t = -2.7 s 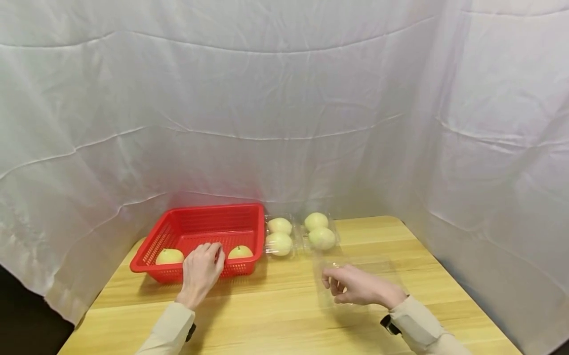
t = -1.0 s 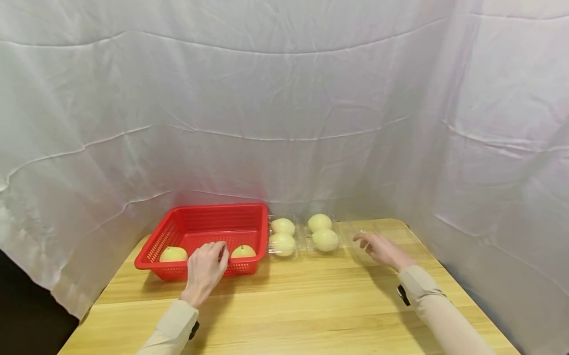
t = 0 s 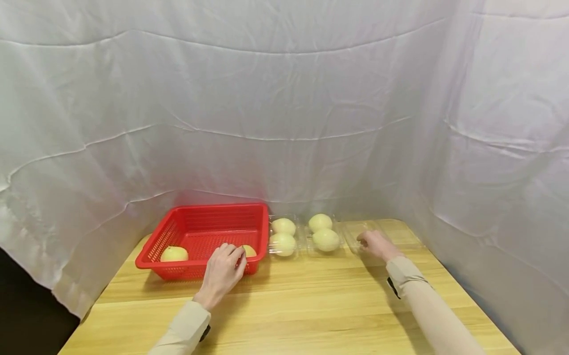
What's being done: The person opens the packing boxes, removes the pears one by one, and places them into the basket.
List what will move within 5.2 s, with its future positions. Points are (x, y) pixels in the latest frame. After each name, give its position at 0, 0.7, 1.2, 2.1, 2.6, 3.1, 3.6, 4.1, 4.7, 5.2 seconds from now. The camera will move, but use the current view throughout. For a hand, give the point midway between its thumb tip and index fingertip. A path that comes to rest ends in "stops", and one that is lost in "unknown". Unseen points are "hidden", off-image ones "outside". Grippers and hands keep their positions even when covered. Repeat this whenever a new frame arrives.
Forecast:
clear plastic clamshell box: (324, 235) (324, 235) (324, 235) (324, 235) (324, 236) (325, 242) (325, 250) (324, 256) (324, 257) (320, 271)
yellow pear: (320, 223) (320, 223) (320, 223) (321, 223) (322, 224) (322, 229) (324, 237) (327, 243) (324, 245) (318, 256)
yellow pear: (325, 241) (325, 241) (325, 241) (321, 242) (321, 246) (320, 251) (324, 260) (324, 267) (328, 270) (321, 284)
left hand: (246, 255) (250, 258) (259, 263) (267, 278) (266, 277) (269, 277) (272, 276) (274, 279) (276, 278) (285, 284)
right hand: (363, 246) (360, 246) (350, 234) (313, 243) (312, 246) (314, 254) (316, 262) (315, 263) (318, 243) (314, 253)

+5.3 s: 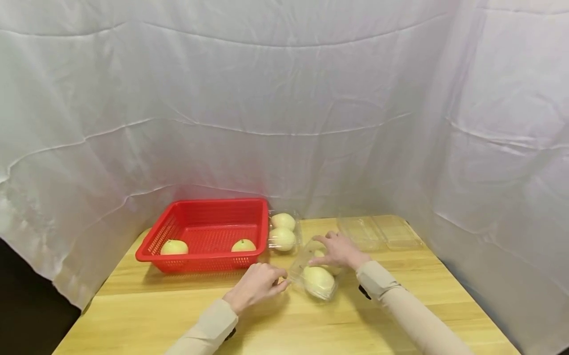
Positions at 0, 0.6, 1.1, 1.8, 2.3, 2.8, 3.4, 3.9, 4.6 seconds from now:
clear plastic clamshell box: (317, 270) (316, 276) (315, 277) (310, 284) (308, 290) stops
yellow pear: (316, 252) (328, 275) (329, 284) (318, 296) (309, 304) (305, 303) (304, 302) (303, 300) (300, 297)
yellow pear: (318, 282) (306, 281) (301, 277) (298, 274) (296, 276) (295, 276) (294, 275) (294, 274) (294, 269)
left hand: (288, 281) (294, 284) (289, 278) (283, 267) (286, 265) stops
right hand: (313, 250) (319, 251) (330, 263) (316, 264) (302, 304) (300, 306) (297, 305) (296, 304) (293, 298)

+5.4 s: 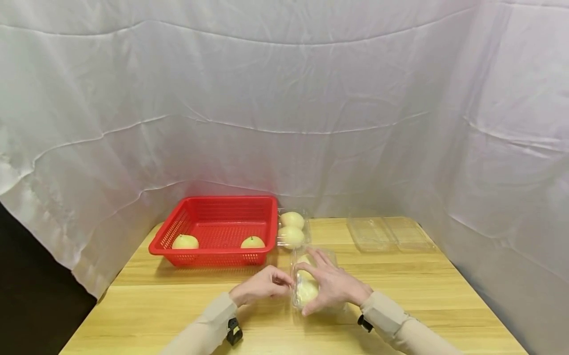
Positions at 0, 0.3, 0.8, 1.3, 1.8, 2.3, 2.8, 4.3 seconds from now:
clear plastic clamshell box: (314, 281) (314, 280) (311, 279) (314, 278) (324, 279) (328, 279) (326, 279) (323, 280)
left hand: (295, 292) (295, 299) (296, 305) (289, 302) (285, 299) (281, 298) (284, 288) (310, 288)
right hand: (300, 291) (299, 291) (301, 284) (317, 265) (345, 242) (361, 258) (356, 265) (326, 305)

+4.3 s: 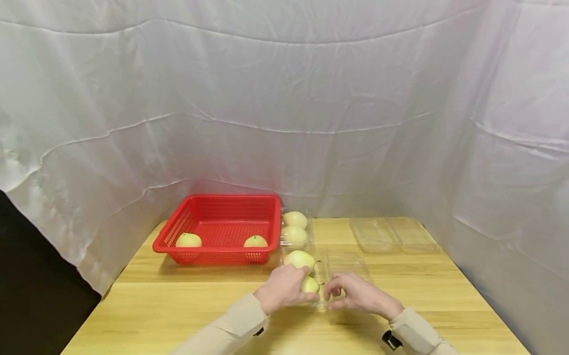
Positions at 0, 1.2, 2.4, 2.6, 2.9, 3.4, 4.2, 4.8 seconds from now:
yellow pear: (308, 287) (301, 266) (261, 236) (252, 231) (240, 227) (223, 226) (228, 233) (229, 237)
left hand: (313, 288) (310, 260) (267, 230) (258, 225) (246, 221) (230, 220) (234, 231) (238, 239)
right hand: (329, 305) (329, 303) (293, 274) (286, 267) (279, 258) (272, 251) stops

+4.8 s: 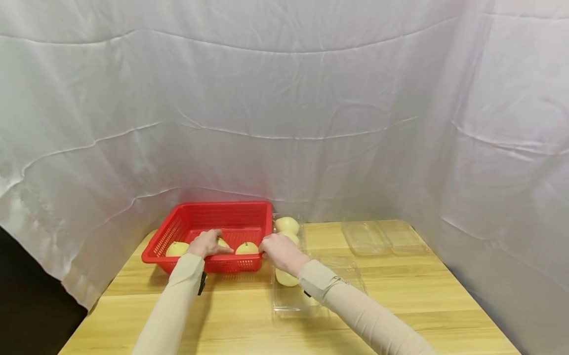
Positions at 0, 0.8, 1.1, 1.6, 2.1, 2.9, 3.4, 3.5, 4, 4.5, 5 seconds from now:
yellow pear: (220, 244) (196, 237) stops
left hand: (229, 246) (209, 241) (206, 240) (206, 236) (241, 239) (266, 250) (277, 263) (277, 264) (275, 264) (274, 266) (271, 262)
right hand: (264, 255) (265, 255) (264, 255) (266, 256) (270, 257) (290, 264) (299, 263) (298, 263) (291, 270) (286, 273) (287, 272)

